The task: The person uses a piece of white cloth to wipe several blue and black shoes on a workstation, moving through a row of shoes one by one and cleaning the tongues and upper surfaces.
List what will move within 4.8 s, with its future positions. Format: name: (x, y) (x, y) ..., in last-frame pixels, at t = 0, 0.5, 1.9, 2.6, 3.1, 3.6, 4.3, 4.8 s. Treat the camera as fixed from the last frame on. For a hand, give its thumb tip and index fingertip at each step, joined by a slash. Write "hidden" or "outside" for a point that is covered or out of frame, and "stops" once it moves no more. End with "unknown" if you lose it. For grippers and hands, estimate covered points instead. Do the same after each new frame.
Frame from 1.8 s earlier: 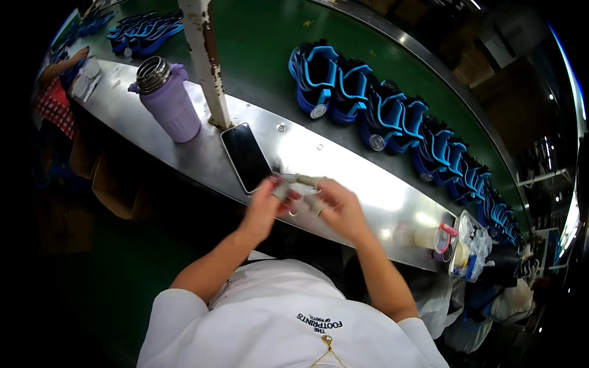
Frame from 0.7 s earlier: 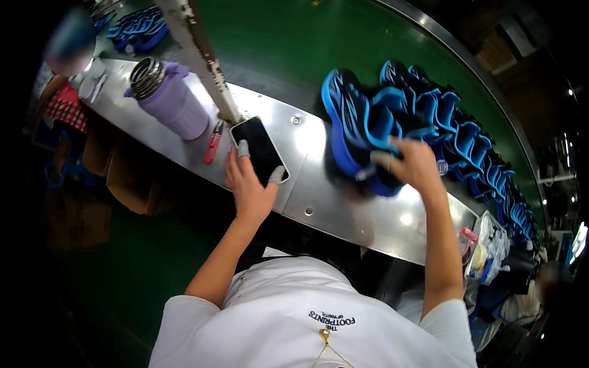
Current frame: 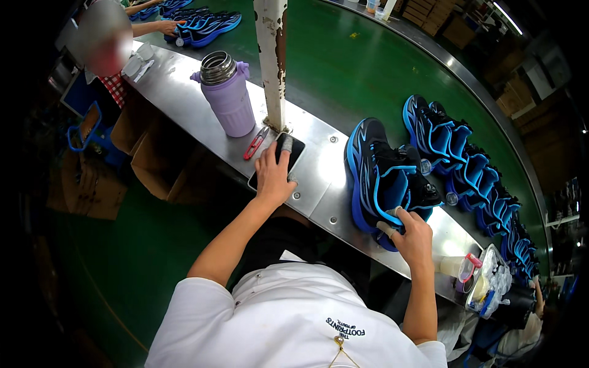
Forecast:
blue and black shoe: (377, 177) (375, 188) (372, 205) (372, 208) (373, 208) (370, 206) (374, 209) (389, 210)
blue and black shoe: (417, 189) (408, 207) (403, 239) (407, 245) (404, 242) (412, 246) (411, 247) (429, 236)
left hand: (293, 182)/(286, 151) (346, 214)/(351, 178) (363, 212)/(378, 206) (367, 214)/(379, 206) (368, 214)/(382, 202) (361, 216)/(377, 199) (368, 214)/(381, 193) (404, 258)/(413, 254)
right hand: (382, 225)/(392, 216) (366, 258)/(376, 232) (399, 248)/(402, 233) (402, 252)/(409, 239) (396, 252)/(404, 237) (403, 252)/(412, 236) (404, 250)/(416, 224) (398, 297)/(387, 279)

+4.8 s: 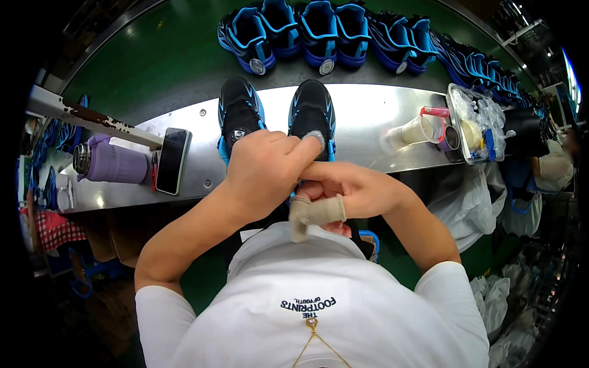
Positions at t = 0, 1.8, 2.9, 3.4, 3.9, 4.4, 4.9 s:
blue and black shoe: (312, 120) (309, 146) stops
left hand: (302, 164)/(306, 154) (295, 190)/(304, 179) (304, 170)/(316, 167) (305, 171)/(316, 170) (307, 173)/(318, 171) (309, 153)/(298, 142) (311, 163)/(312, 139)
right hand: (308, 219)/(287, 204) (310, 157)/(299, 116) (318, 160)/(295, 136) (317, 162)/(303, 139) (311, 162)/(307, 139) (302, 177)/(308, 121) (308, 171)/(312, 121)

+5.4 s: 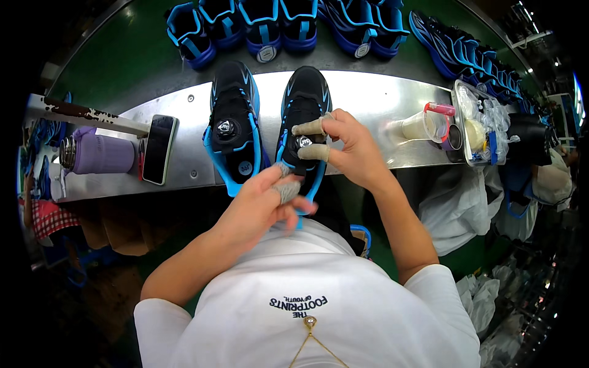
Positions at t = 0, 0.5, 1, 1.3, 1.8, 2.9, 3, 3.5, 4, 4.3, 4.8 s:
blue and black shoe: (304, 140) (282, 143) stops
left hand: (294, 186)/(303, 172) (237, 131)/(224, 101) (239, 149)/(236, 119) (243, 148)/(239, 116) (242, 142)/(236, 106) (230, 144)/(232, 120) (208, 153)/(218, 142) (228, 163)/(245, 154) (239, 143)/(234, 122) (237, 146)/(236, 120) (235, 171)/(248, 153)
right hand: (305, 157)/(299, 131) (312, 123)/(309, 105) (301, 116)/(293, 105) (298, 112)/(289, 105) (298, 115)/(289, 108) (277, 115)/(268, 108) (266, 119)/(255, 108) (237, 142)/(231, 121) (244, 165)/(228, 111) (252, 151)/(239, 115) (243, 141)/(228, 122)

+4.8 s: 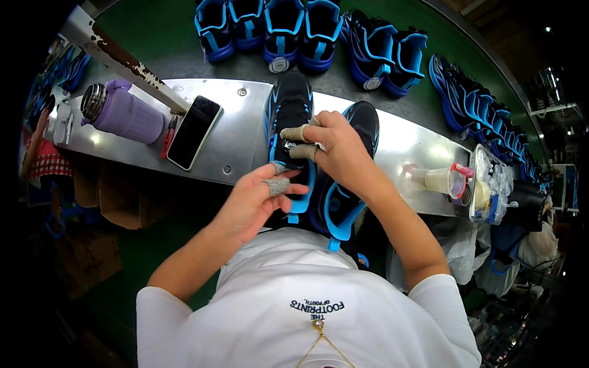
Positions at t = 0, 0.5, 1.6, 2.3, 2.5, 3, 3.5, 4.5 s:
blue and black shoe: (291, 144) (290, 141) (296, 145) (307, 104) (283, 76) (264, 3) (254, 12) (254, 12)
blue and black shoe: (350, 175) (350, 175) (350, 175) (358, 151) (337, 101) (298, 25) (283, 27) (283, 27)
blue and black shoe: (214, 29) (214, 29) (214, 29) (214, 29) (214, 29) (214, 29) (198, 27) (298, 147)
blue and black shoe: (248, 23) (248, 23) (248, 23) (248, 23) (248, 23) (248, 23) outside (356, 137)
blue and black shoe: (283, 33) (283, 33) (283, 33) (340, 39) (364, 44) (353, 36) (342, 34) (342, 34)
blue and black shoe: (320, 35) (320, 35) (320, 35) (387, 48) (407, 59) (394, 43) (383, 49) (383, 49)
left hand: (284, 181)/(296, 167) (276, 177)/(296, 161) (310, 201)/(315, 186) (314, 140)/(316, 146) (290, 81)/(302, 82) (288, 31)/(283, 22) (288, 169)/(288, 155) (255, 161)/(267, 146)
right hand: (297, 155)/(287, 133) (312, 164)/(300, 137) (265, 113)/(263, 92) (352, 66)/(366, 54) (378, 74)/(391, 64) (372, 53)/(377, 33) (202, 59)/(206, 39) (333, 207)/(328, 188)

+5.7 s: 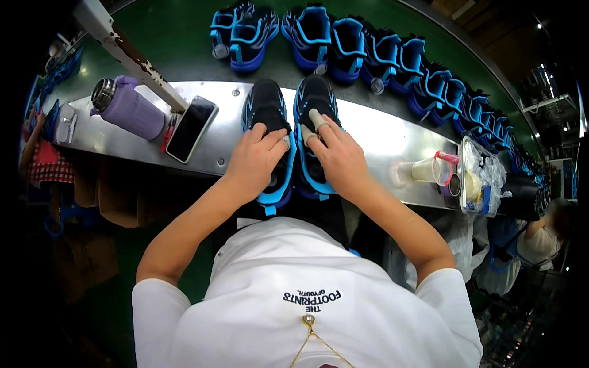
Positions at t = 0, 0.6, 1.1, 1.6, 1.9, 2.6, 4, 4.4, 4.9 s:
blue and black shoe: (269, 145) (272, 146) (273, 147) (276, 145) (279, 146) (286, 147) (292, 147) (292, 147) (298, 150)
blue and black shoe: (316, 138) (320, 140) (322, 140) (327, 136) (330, 138) (341, 139) (351, 144) (355, 141) (391, 149)
left hand: (272, 159)/(281, 145) (279, 158)/(283, 137) (276, 162)/(282, 136) (275, 159)/(280, 131) (280, 166)/(283, 136) (280, 161)/(286, 125) (338, 174)/(346, 169) (339, 169)/(344, 165) (306, 158)/(304, 132)
right hand: (317, 151)/(309, 133) (333, 155)/(326, 140) (327, 153)/(319, 131) (329, 155)/(321, 126) (329, 157)/(320, 125) (338, 156)/(330, 120) (345, 163)/(334, 134) (349, 156)/(345, 127) (380, 128)/(385, 100)

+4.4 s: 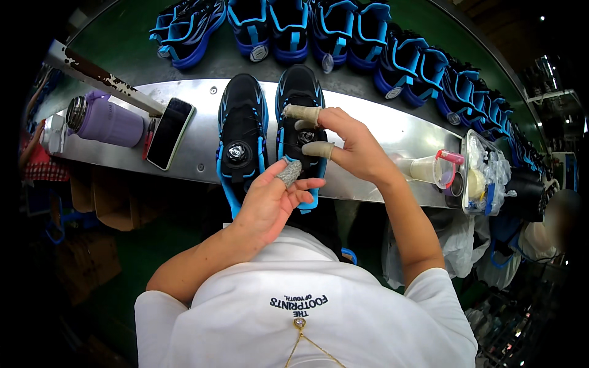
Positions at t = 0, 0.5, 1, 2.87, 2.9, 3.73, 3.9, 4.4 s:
blue and black shoe: (242, 144) (247, 149) (250, 152) (271, 153) (271, 154) (281, 155) (283, 154) (281, 149)
blue and black shoe: (300, 136) (337, 144) (337, 144) (337, 144) (337, 144) (337, 144) (337, 144) (353, 144)
left hand: (294, 166)/(304, 160) (252, 157)/(248, 129) (251, 171)/(257, 132) (267, 192)/(283, 179) (267, 193)/(283, 179) (280, 193)/(297, 185) (281, 192)/(297, 193) (350, 174)/(361, 169)
right hand: (303, 152)/(294, 120) (341, 116)/(348, 84) (339, 122)/(332, 96) (262, 171)/(235, 155) (261, 170)/(234, 153) (285, 174)/(246, 148) (336, 88)/(318, 45) (346, 160)/(315, 131)

